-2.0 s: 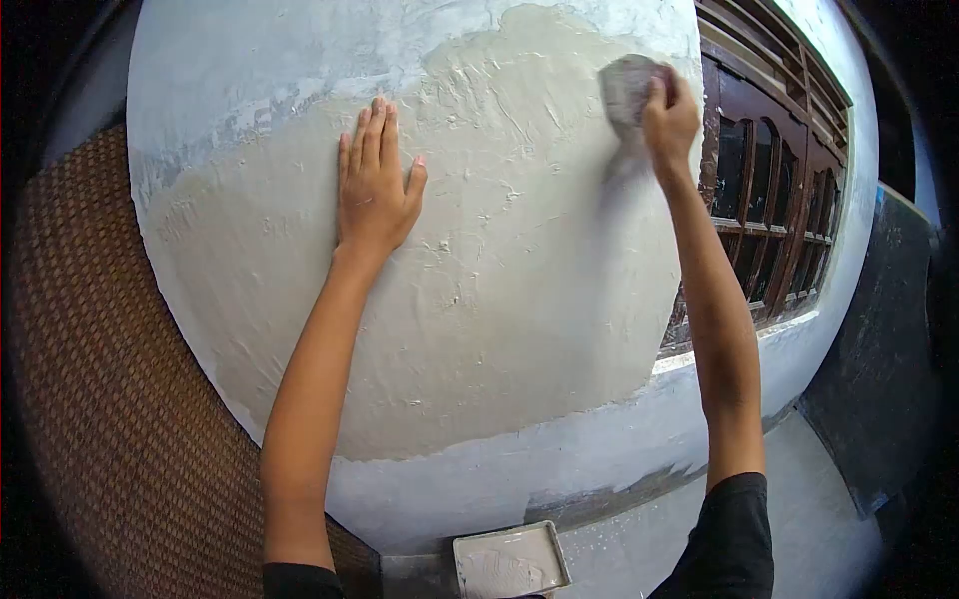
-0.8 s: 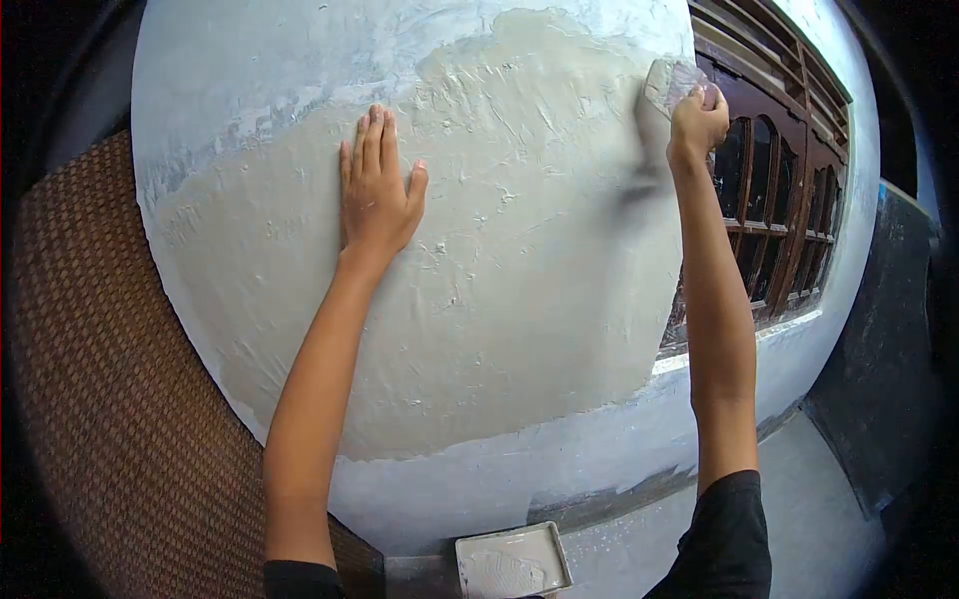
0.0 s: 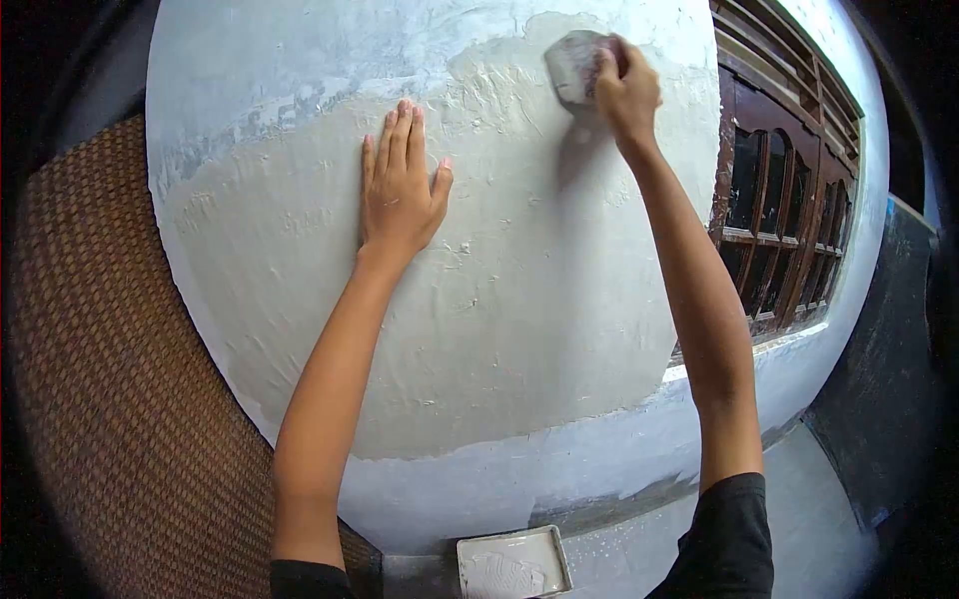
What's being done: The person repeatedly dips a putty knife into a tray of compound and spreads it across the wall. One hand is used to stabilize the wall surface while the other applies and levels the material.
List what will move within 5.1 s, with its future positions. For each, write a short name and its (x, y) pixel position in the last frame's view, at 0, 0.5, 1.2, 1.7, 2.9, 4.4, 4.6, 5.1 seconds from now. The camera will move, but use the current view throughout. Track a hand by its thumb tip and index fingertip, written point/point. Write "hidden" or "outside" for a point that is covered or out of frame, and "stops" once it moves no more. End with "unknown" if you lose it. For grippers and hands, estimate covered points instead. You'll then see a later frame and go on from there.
putty knife with reddish grip: (580, 67) (569, 80) (572, 98) (568, 117) (603, 122) (523, 477) (517, 521) (534, 561)
right hand: (603, 53)/(615, 39) (588, 64)/(605, 46) (594, 85)/(599, 63) (589, 105)/(590, 77) (621, 109)/(625, 90) (536, 465)/(532, 460) (527, 513)/(524, 509) (539, 557)/(538, 554)

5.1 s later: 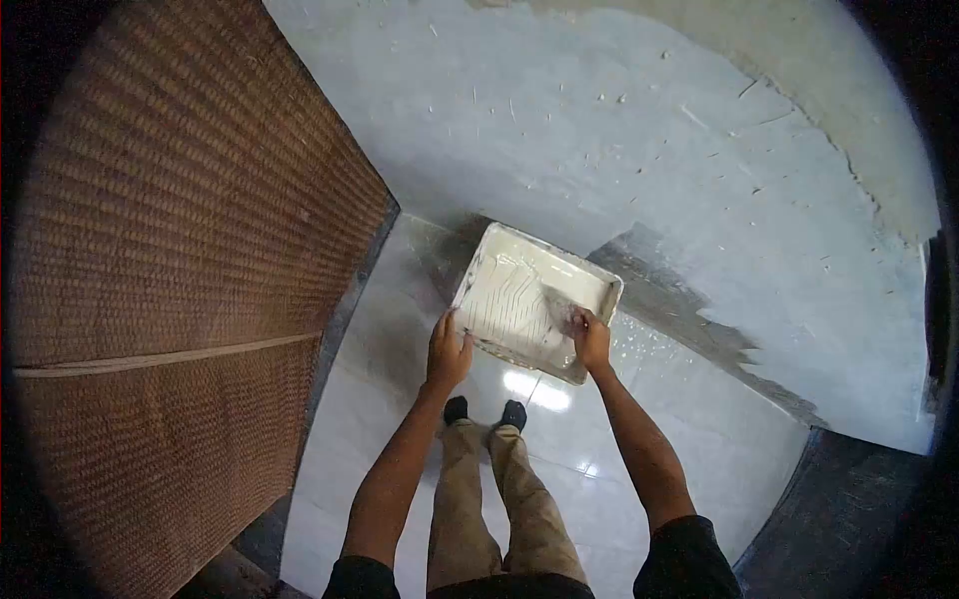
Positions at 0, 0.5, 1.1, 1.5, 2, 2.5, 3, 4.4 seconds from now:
putty knife with reddish grip: (565, 316) (537, 318) (506, 339) (520, 337) (551, 337) (614, 288) hidden hidden
left hand: (467, 333)/(452, 308) (476, 351)/(458, 328) (472, 352)/(458, 324) (469, 353)/(454, 321) (460, 338)/(441, 303) (470, 247)/(444, 182) unknown
right hand: (575, 316)/(575, 310) (541, 333)/(534, 321) (518, 344)/(510, 336) (527, 330)/(520, 325) (556, 323)/(548, 316) (637, 284)/(632, 259) unknown

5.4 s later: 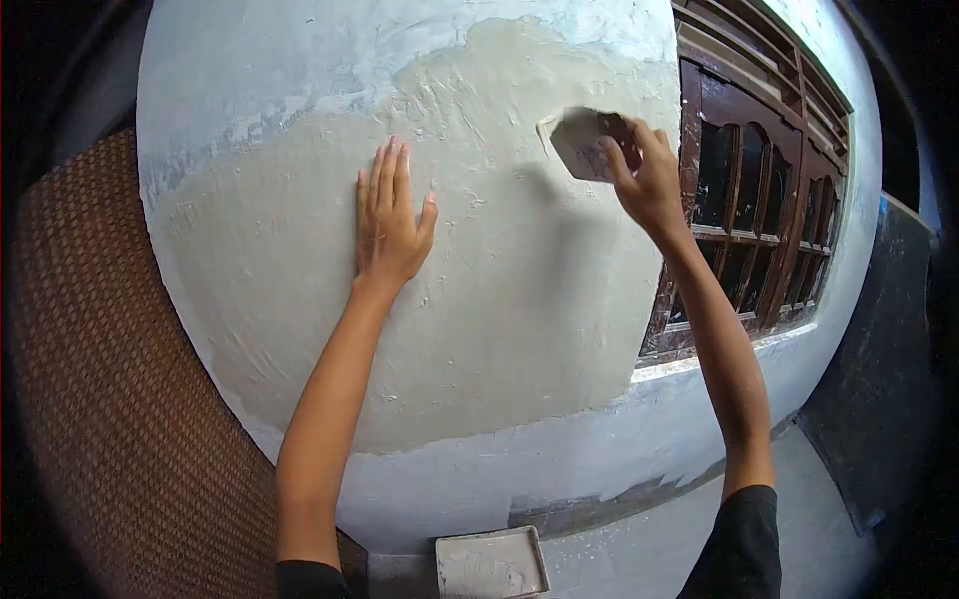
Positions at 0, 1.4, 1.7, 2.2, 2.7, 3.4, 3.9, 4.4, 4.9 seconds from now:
putty knife with reddish grip: (587, 144) (579, 141) (661, 136) (606, 145) (644, 144) (680, 153) (691, 162) (654, 130) (613, 161)
left hand: (427, 197)/(405, 144) (437, 217)/(412, 168) (428, 221)/(400, 172) unknown
right hand: (607, 141)/(616, 121) (599, 136)/(605, 115) (678, 131)/(689, 120) (622, 138)/(627, 119) (660, 138)/(670, 127) (694, 154)/(698, 147) (707, 162)/(714, 155) (671, 123)/(679, 113) (628, 156)/(636, 136)

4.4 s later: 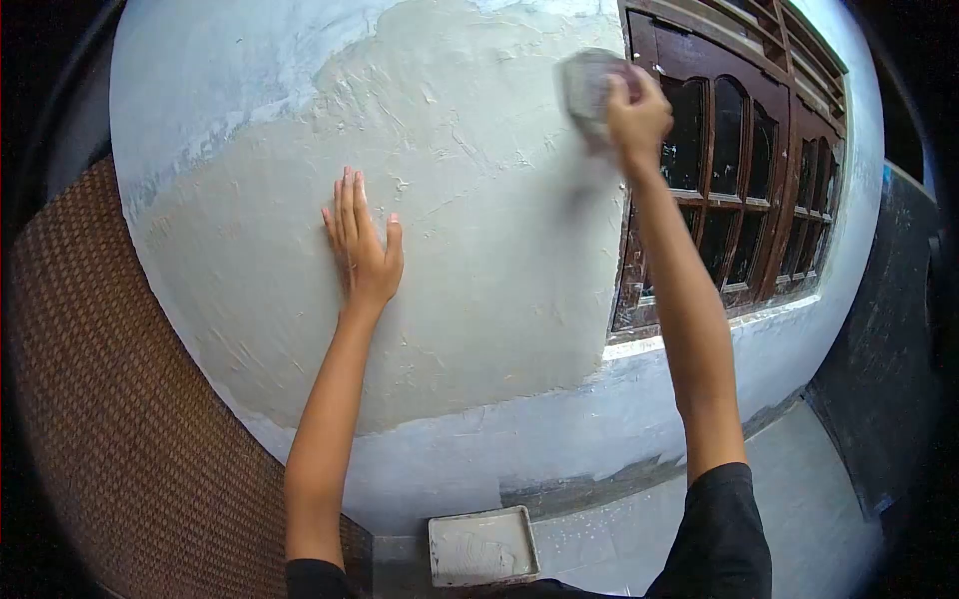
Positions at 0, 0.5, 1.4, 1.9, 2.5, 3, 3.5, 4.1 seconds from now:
putty knife with reddish grip: (596, 87) (552, 126) (627, 122) (466, 153) (557, 119) (573, 81) (528, 89) (574, 70)
right hand: (615, 77)/(625, 66) (568, 118)/(577, 96) (636, 120)/(648, 110) (482, 147)/(479, 120) (575, 111)/(584, 90) (594, 73)/(606, 60) (544, 78)/(551, 56) (590, 58)/(600, 51)

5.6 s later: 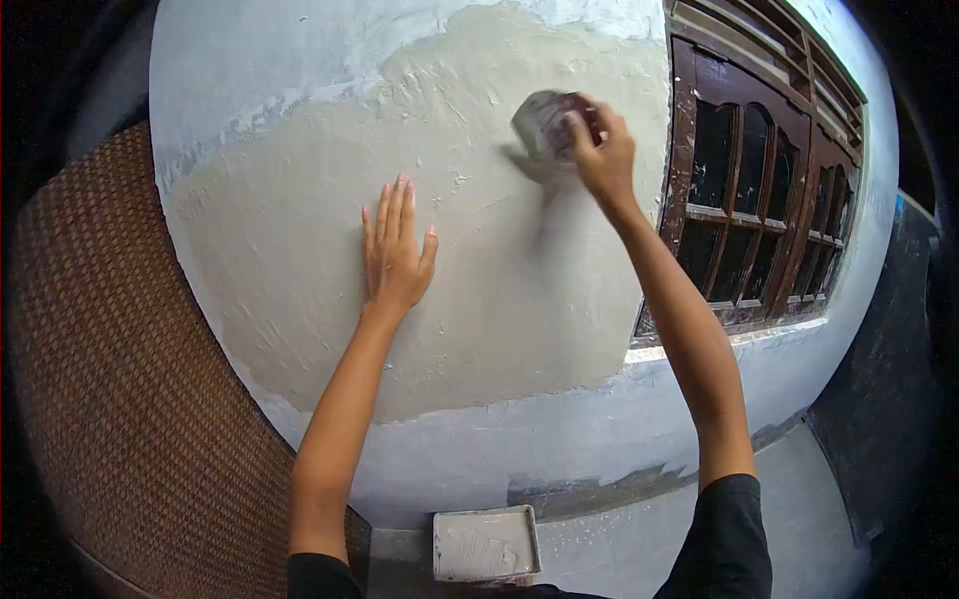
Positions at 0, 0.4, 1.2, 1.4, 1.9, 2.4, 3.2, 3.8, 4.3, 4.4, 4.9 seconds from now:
putty knife with reddish grip: (551, 126) (584, 130) (641, 233) (593, 328) (510, 504) (509, 547) (499, 562) (493, 565) (502, 564) (505, 563) (525, 558)
right hand: (575, 115)/(583, 97) (602, 125)/(613, 112) (657, 231)/(665, 223) (609, 325)/(611, 314) (521, 498)/(520, 494) (519, 545)/(519, 542) (503, 570)/(493, 565) (498, 562)/(492, 560) (505, 560)/(500, 559) (507, 560)/(503, 558) (521, 551)/(517, 549)

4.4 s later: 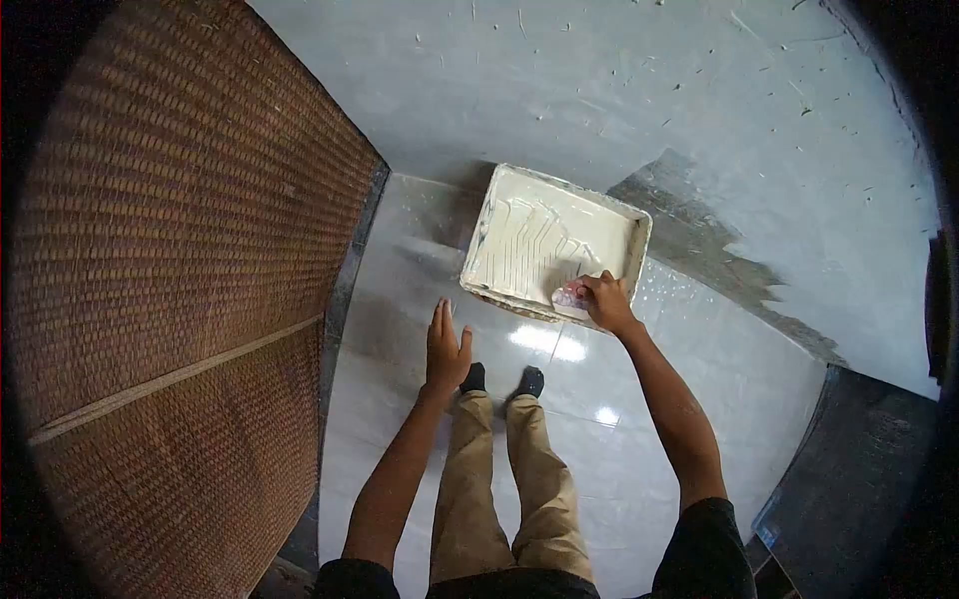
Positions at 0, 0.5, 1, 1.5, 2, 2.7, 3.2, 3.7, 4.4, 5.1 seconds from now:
putty knife with reddish grip: (574, 298) (600, 300) (676, 264) hidden hidden hidden hidden hidden hidden hidden
left hand: (466, 329)/(444, 299) (465, 325)/(443, 292) (500, 242)/(469, 178) unknown
right hand: (580, 294)/(573, 287) (601, 286)/(596, 279) (701, 260)/(680, 237) unknown

